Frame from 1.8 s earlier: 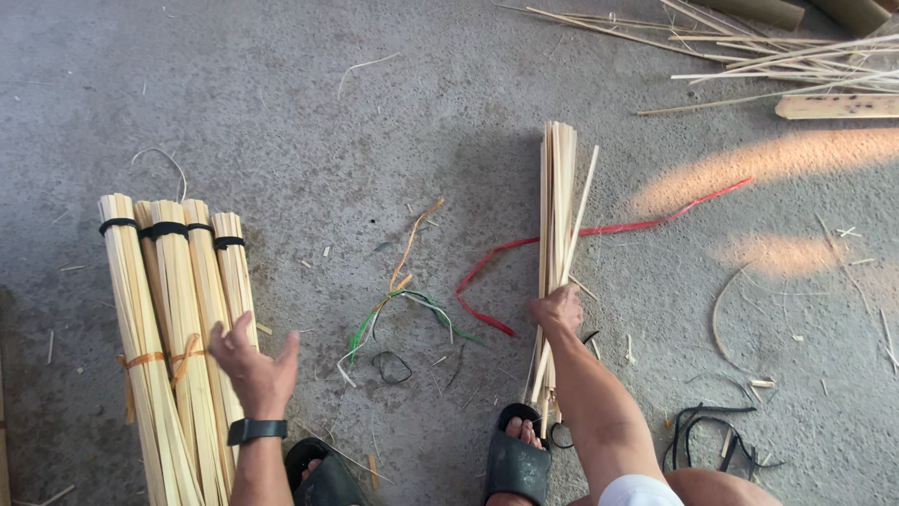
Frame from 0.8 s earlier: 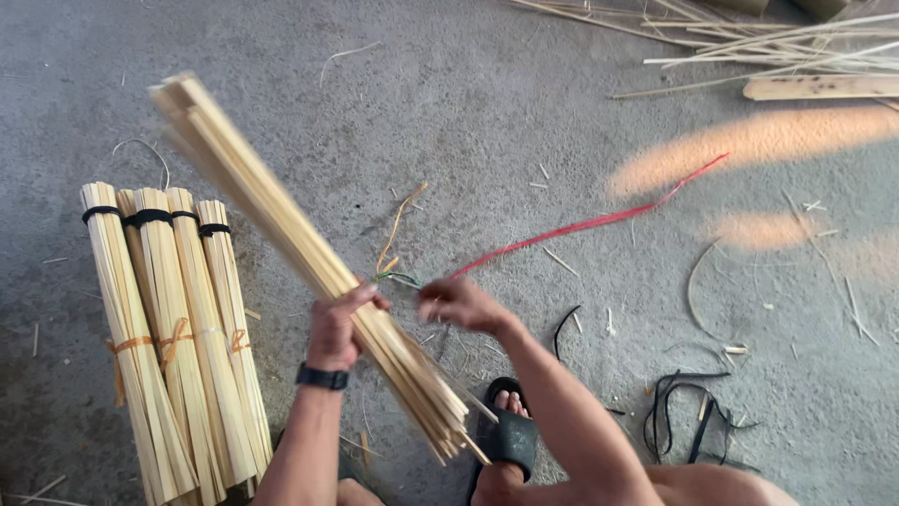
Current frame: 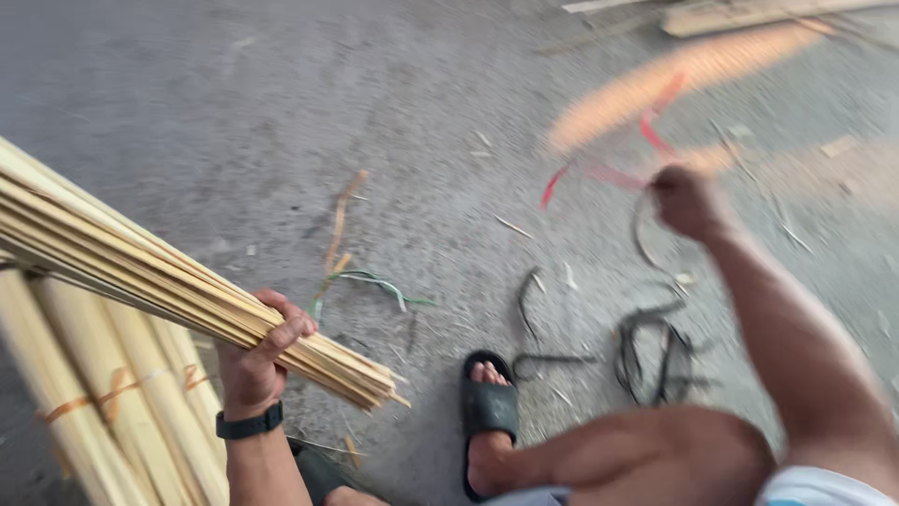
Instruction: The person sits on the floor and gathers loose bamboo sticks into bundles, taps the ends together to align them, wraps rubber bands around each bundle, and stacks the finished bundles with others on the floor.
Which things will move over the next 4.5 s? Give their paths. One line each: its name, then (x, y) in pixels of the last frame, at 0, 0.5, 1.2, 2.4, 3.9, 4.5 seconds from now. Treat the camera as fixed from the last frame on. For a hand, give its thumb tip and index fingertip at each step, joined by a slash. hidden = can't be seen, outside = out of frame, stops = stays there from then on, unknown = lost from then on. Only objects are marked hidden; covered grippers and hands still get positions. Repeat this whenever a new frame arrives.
bundle of bamboo sticks: (176, 292) (314, 313) (551, 154) (513, 141) (395, 181) (372, 182)
red plastic ribbon: (625, 176) outside hidden hidden hidden hidden
left hand: (298, 325)/(279, 302) (367, 323)/(354, 301) (518, 252)/(513, 221) (477, 258)/(463, 186) (417, 315)/(392, 304) (370, 332)/(359, 317)
right hand: (659, 193)/(652, 187) outside (500, 215)/(509, 215) (438, 236)/(442, 203) (338, 192)/(346, 163) (300, 237)/(311, 203)

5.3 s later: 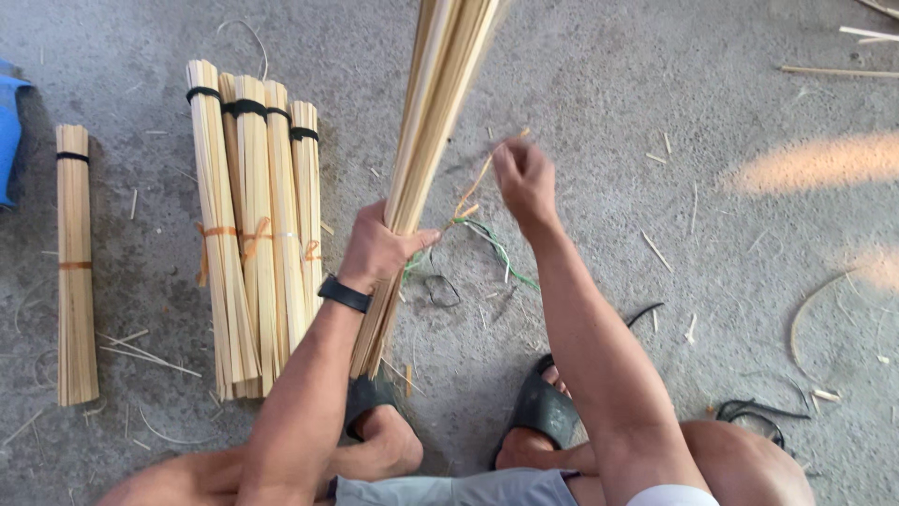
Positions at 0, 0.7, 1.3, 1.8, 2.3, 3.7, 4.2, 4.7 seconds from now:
bundle of bamboo sticks: (417, 169) (483, 171) (486, 155) (556, 229) (515, 233) (469, 240) (474, 255) (458, 237)
green plastic ribbon: (489, 239) (478, 220) (775, 244) (454, 240) (452, 255) (431, 260) (440, 275) (413, 261)
orange plastic string: (478, 179) (523, 202) (570, 226) stops
white string: (494, 247) (471, 241) (356, 313) stops
left hand: (433, 237)/(416, 224) (461, 239)/(456, 215) (471, 230)/(469, 195) (490, 324)/(495, 295) (474, 265)/(472, 242) (460, 275)/(444, 250) (457, 281)/(454, 265) (441, 268)/(433, 272)
right hand: (496, 144)/(494, 146) (505, 225)/(502, 222) (745, 215)/(724, 212) (508, 300)/(499, 295) (493, 337)/(486, 335) (459, 291)/(464, 291) (455, 250)/(450, 246) (425, 252)/(436, 265)

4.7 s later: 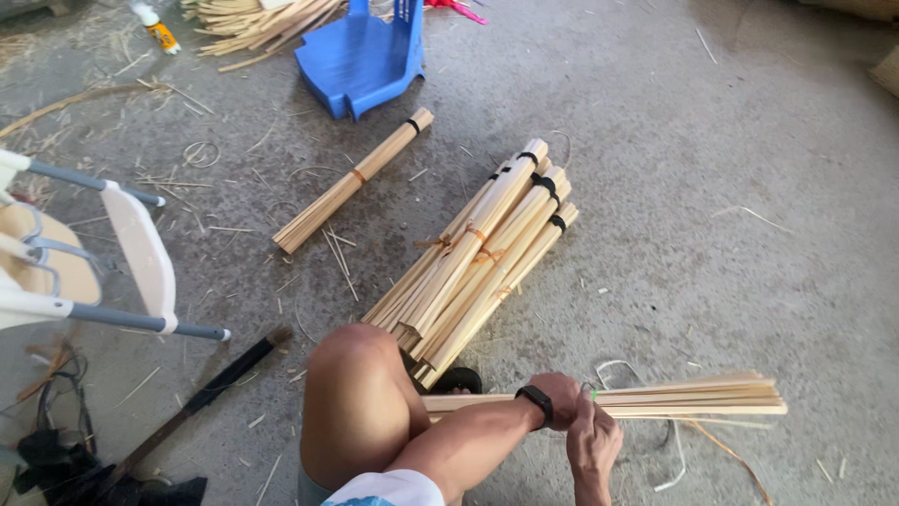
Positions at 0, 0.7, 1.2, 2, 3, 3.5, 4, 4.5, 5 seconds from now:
bundle of bamboo sticks: (611, 403) (588, 386) (580, 401) (568, 408) (561, 424) (562, 435) (565, 441) (574, 450) (565, 445)
green plastic ribbon: (590, 395) (572, 389) (567, 404) (561, 418) (549, 404) (538, 427) (539, 429) (550, 443) (538, 449)
left hand: (579, 413)/(565, 409) (578, 398)/(569, 370) (583, 399)/(584, 393) (566, 401)/(573, 407) (554, 381)/(563, 385) (544, 384)/(550, 386) (538, 421)/(552, 419) (550, 433)/(552, 434) (548, 439)/(542, 435)
right hand: (588, 394)/(580, 408) (594, 385)/(583, 396) (603, 398)/(598, 400) (571, 410)/(569, 395) (565, 419)/(549, 418) (550, 423)/(542, 439) (551, 423)/(540, 429) (562, 436)/(549, 447) (555, 440)/(556, 445)

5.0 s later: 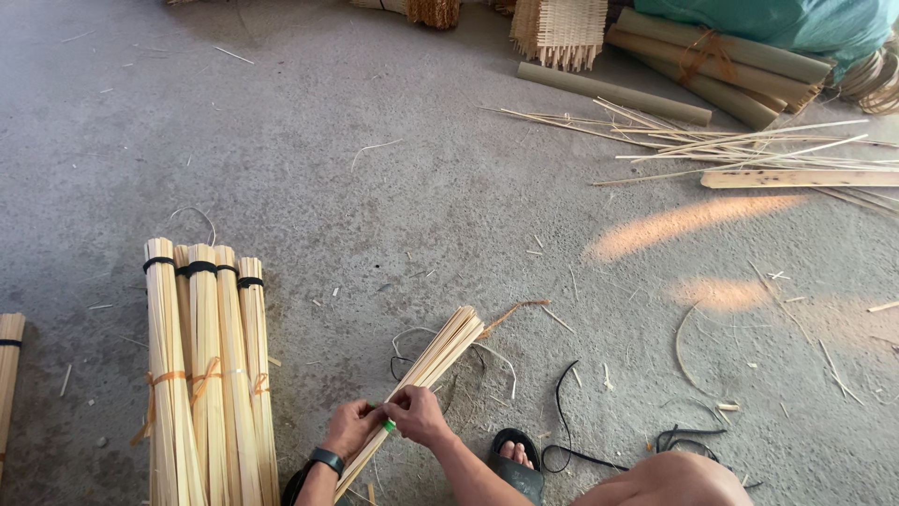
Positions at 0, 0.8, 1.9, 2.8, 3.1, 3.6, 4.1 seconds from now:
bundle of bamboo sticks: (400, 398) (400, 397) (379, 395) (349, 296) (365, 279) (358, 296) (419, 255)
green plastic ribbon: (388, 423) (387, 421) (381, 391) (344, 359) (326, 342) (357, 342) (388, 341)
left hand: (388, 408)/(385, 410) (384, 405)/(379, 404) (374, 433)/(368, 421) (377, 350)/(359, 317) (382, 351)/(368, 321) (380, 356)/(354, 323) (406, 409)/(404, 398)
right hand: (387, 405)/(394, 405) (392, 407)/(387, 405) (441, 331)/(431, 336) (277, 330)/(281, 296) (289, 321)/(294, 298) (299, 333)/(305, 319) (368, 206)/(371, 178)

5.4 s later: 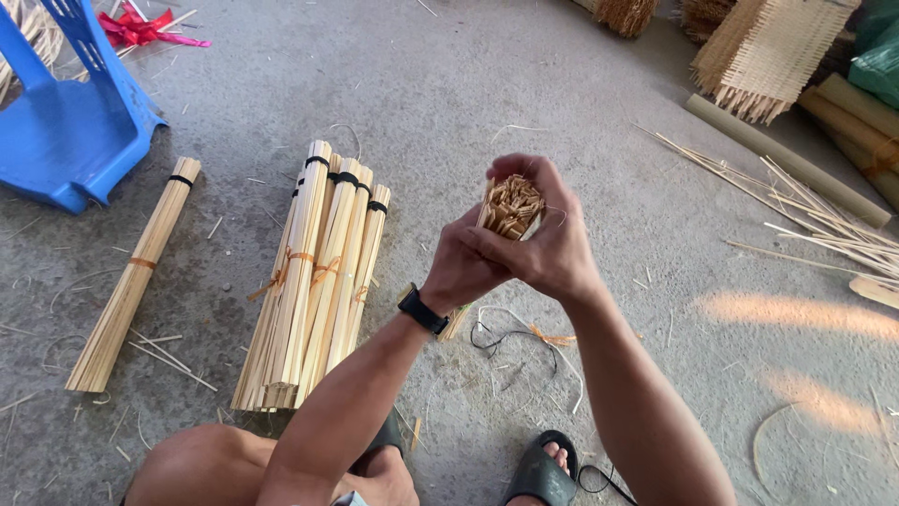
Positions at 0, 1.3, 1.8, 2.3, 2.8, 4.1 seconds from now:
bundle of bamboo sticks: (499, 225) (542, 225) (357, 342) (365, 343) (369, 332) (378, 327)
black rubber strip: (601, 478) (601, 478) (622, 395) (511, 337) (510, 339) (505, 314)
left hand: (528, 255)/(514, 214) (546, 243)/(540, 228) (476, 332)/(471, 323) (487, 328)/(501, 284) (485, 318)/(491, 296) (490, 335)/(484, 314)
right hand: (467, 235)/(498, 171) (668, 311)/(669, 329) (590, 342)/(590, 343) (509, 334)/(504, 340) (513, 363)/(502, 368) (517, 330)/(508, 329)

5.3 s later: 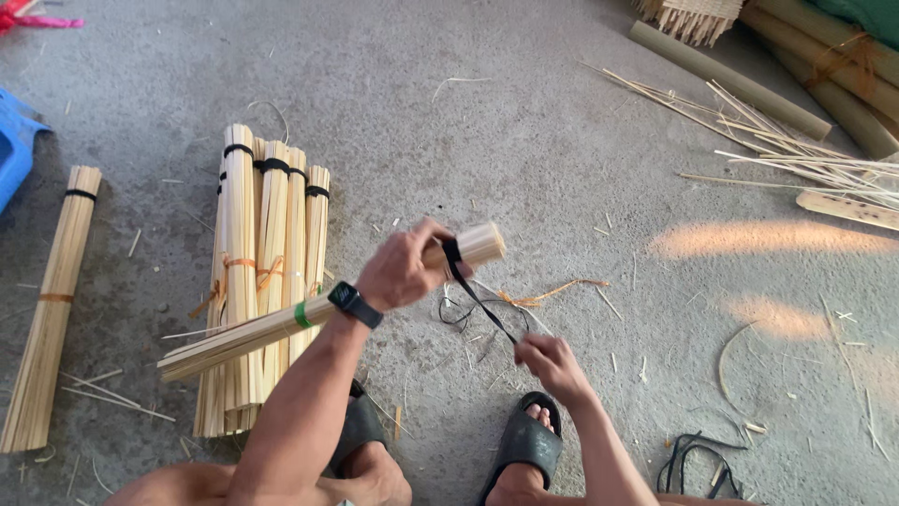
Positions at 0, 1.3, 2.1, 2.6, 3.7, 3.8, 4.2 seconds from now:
bundle of bamboo sticks: (330, 305) (344, 329) (350, 327) (526, 165) (421, 190) (435, 183) (434, 186)
green plastic ribbon: (302, 315) (327, 333) (330, 330) (433, 231) (376, 253) stops
black rubber strip: (471, 288) (492, 291) (492, 294) (628, 77) (395, 185) (399, 181) (402, 181)
left hand: (468, 275)/(449, 240) (486, 306)/(472, 263) (483, 275)/(483, 262) (399, 292)/(401, 268) (416, 262)/(413, 251) (415, 255)/(413, 243) (414, 253)/(410, 243)
right hand: (522, 348)/(523, 363) (479, 309)/(485, 312) (427, 331)/(425, 324) (570, 140)/(561, 107) (360, 200)/(367, 190) (363, 194)/(367, 183) (367, 208)/(377, 183)

